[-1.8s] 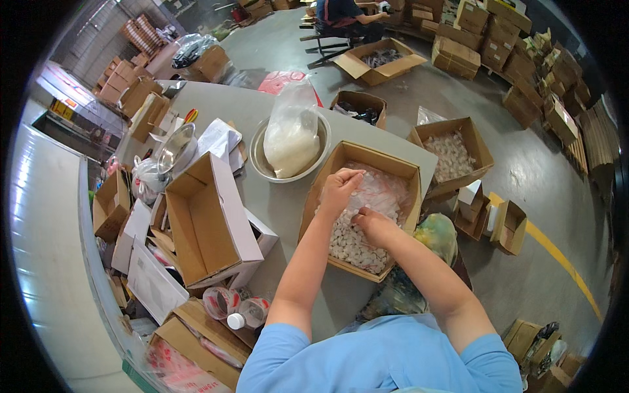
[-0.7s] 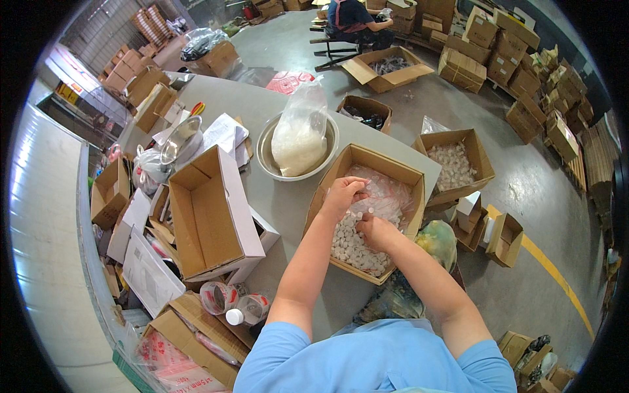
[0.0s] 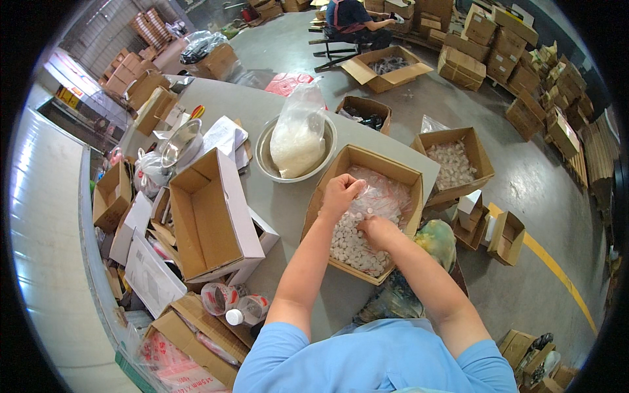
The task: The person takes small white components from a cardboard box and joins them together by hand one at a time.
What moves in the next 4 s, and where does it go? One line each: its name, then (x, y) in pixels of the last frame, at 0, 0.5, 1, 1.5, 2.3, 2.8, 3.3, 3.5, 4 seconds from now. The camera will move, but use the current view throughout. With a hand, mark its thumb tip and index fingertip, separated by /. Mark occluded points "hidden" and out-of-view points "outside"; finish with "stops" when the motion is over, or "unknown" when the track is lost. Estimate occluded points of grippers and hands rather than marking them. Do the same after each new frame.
small clear plastic bag: (358, 188) (359, 189) (364, 193) (371, 208) (377, 208) (379, 208) (452, 152) hidden hidden
small clear plastic bag: hidden hidden hidden hidden hidden hidden hidden (376, 246) (365, 197)
bunch of small white components: hidden (360, 231) (372, 211) (371, 206) (377, 212) (379, 213) (454, 151) hidden hidden
left hand: (362, 184)/(359, 188) (364, 185)/(362, 186) (368, 194)/(366, 194) (381, 224)/(385, 210) (379, 197)/(379, 196) (378, 196)/(376, 198) (369, 257)/(374, 247) (369, 252)/(370, 245) (369, 193)/(371, 190)
right hand: (368, 235)/(361, 232) (367, 234)/(361, 229) (376, 215)/(371, 208) (377, 212)/(372, 201) (379, 204)/(383, 199) (384, 200)/(386, 197) (438, 170)/(443, 160) (398, 195)/(400, 188) (369, 239)/(365, 239)

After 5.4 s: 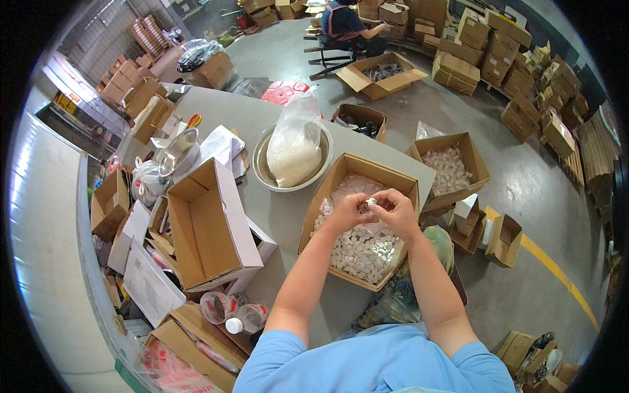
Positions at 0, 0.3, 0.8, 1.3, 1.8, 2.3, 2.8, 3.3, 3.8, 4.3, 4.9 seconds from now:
small clear plastic bag: (366, 209) (365, 211) (365, 211) (366, 215) (377, 212) (371, 217) (400, 187) hidden hidden hidden hidden
small clear plastic bag: hidden hidden hidden hidden hidden hidden hidden (368, 261) (357, 204) (354, 200) (351, 197)
bunch of small white components: (371, 202) (367, 208) (369, 207) (365, 214) (381, 213) (371, 222) (399, 188) hidden hidden hidden hidden
left hand: (377, 217)/(371, 210) (374, 216)/(370, 212) (375, 219)/(372, 212) (376, 226)/(377, 217) (376, 213)/(378, 208) (371, 204)/(369, 204) (378, 221)/(374, 219) (363, 262)/(363, 257) (358, 207)/(357, 205) (356, 195)/(356, 194) (352, 192)/(351, 194)
right hand: (374, 206)/(374, 200) (370, 213)/(370, 206) (371, 210)/(372, 205) (370, 215)/(368, 210) (372, 215)/(373, 209) (373, 208)/(378, 208) (411, 183)/(411, 185) (399, 198)/(402, 189) (380, 253)/(373, 251) (370, 259)/(362, 252) (368, 258)/(363, 251)

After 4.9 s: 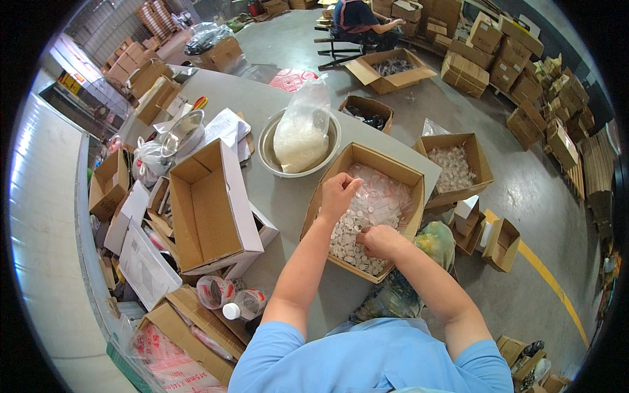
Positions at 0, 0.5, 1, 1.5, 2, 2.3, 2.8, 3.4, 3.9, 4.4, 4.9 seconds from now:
small clear plastic bag: (356, 187) (359, 193) (358, 190) (364, 200) (369, 208) (370, 206) (370, 207) (371, 213) (373, 212) (378, 213) (381, 214)
bunch of small white components: (361, 239) (356, 232) (357, 236) (373, 211) (369, 207) (368, 204) (368, 205) (369, 212) (372, 212) (377, 215) (383, 218)
left hand: (358, 182)/(356, 184) (365, 189)/(359, 190) (367, 189)/(362, 187) (367, 202)/(360, 201) (383, 222)/(383, 214) (383, 215)/(380, 208) (380, 214)/(380, 212) (381, 225)/(383, 218) (381, 223)/(383, 216) (381, 227)/(383, 218) (380, 213)/(385, 208)
right hand: (368, 249)/(364, 242) (365, 246)/(358, 237) (364, 243)/(363, 241) (374, 214)/(376, 212) (373, 209)/(374, 205) (375, 206)/(374, 201) (379, 205)/(375, 199) (375, 212)/(374, 205) (377, 209)/(377, 204) (374, 215)/(372, 211) (373, 218)/(372, 212)

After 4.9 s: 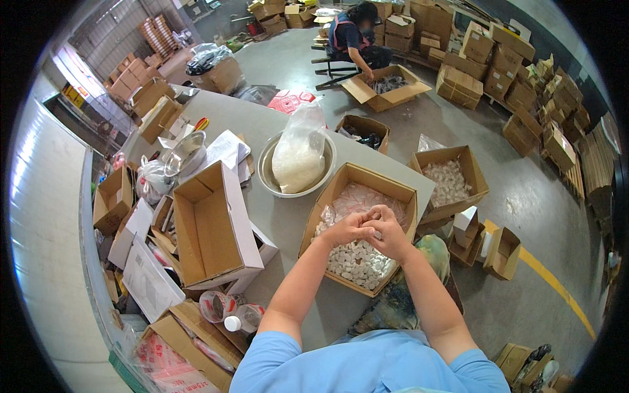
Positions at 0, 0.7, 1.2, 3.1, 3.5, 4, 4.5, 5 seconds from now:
small clear plastic bag: (375, 230) (374, 228) (449, 172) hidden hidden hidden hidden hidden
small clear plastic bag: hidden hidden hidden (363, 215) (365, 216) (371, 222) (375, 226) (368, 220)
bunch of small white components: (377, 234) (374, 233) (449, 172) hidden hidden hidden hidden hidden
bunch of small white components: hidden hidden hidden hidden (363, 255) (377, 225) (377, 228) (369, 224)
left hand: (375, 229)/(380, 224) (374, 217)/(372, 217) (388, 264)/(396, 252) (366, 207)/(362, 205) (368, 209)/(365, 209) (372, 228)/(364, 220) (377, 240)/(378, 231) (371, 218)/(363, 216)
right hand: (368, 234)/(367, 228) (378, 222)/(380, 220) (450, 177)/(457, 171) (373, 251)/(366, 247) (375, 262)/(362, 257) (377, 233)/(375, 224) (377, 226)/(376, 217) (382, 265)/(378, 259)

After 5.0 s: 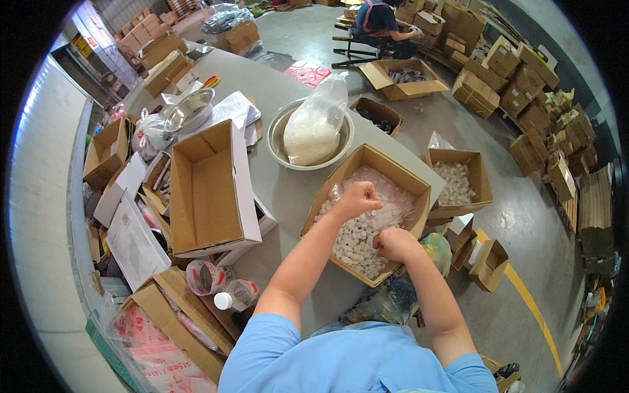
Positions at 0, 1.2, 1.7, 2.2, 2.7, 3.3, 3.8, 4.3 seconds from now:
small clear plastic bag: (376, 207) (374, 207) (387, 217) (384, 216) (416, 192) hidden hidden hidden
small clear plastic bag: hidden hidden hidden hidden hidden hidden (391, 236) (374, 205)
bunch of small white components: (376, 211) (374, 211) (389, 218) (384, 220) (415, 193) hidden hidden hidden
left hand: (380, 206)/(372, 202) (378, 194)/(374, 206) (385, 208)/(382, 221) (385, 206)/(384, 206) (390, 223)/(393, 215) (383, 256)/(385, 252) (376, 262)/(385, 250) (381, 205)/(380, 204)
right hand: (382, 255)/(378, 248) (378, 236)/(378, 231) (384, 217)/(383, 210) (389, 211)/(393, 209) (427, 191)/(429, 192) (429, 201)/(430, 198) (405, 221)/(407, 218) (384, 259)/(380, 249)

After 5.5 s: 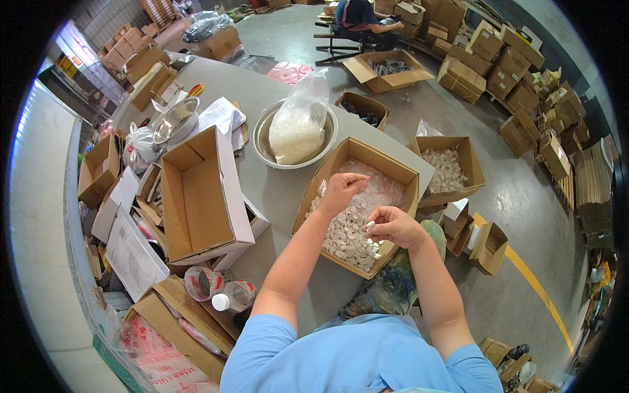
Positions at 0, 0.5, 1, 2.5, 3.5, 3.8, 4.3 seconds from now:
small clear plastic bag: (361, 188) (363, 197) (364, 200) (374, 208) hidden hidden hidden
bunch of small white components: (371, 226) (360, 233) (359, 229) (373, 213) hidden hidden hidden
left hand: (367, 183)/(367, 184) (370, 193)/(366, 192) (369, 198)/(362, 195) (376, 197)/(375, 197) (366, 199)/(369, 191) (361, 190)/(362, 186) (358, 180)/(356, 179)
right hand: (371, 228)/(371, 223) (361, 241)/(357, 234) (360, 235)/(359, 226) (381, 201)/(384, 200) (426, 175)/(428, 168) (369, 248)/(370, 240) (367, 249)/(360, 241)

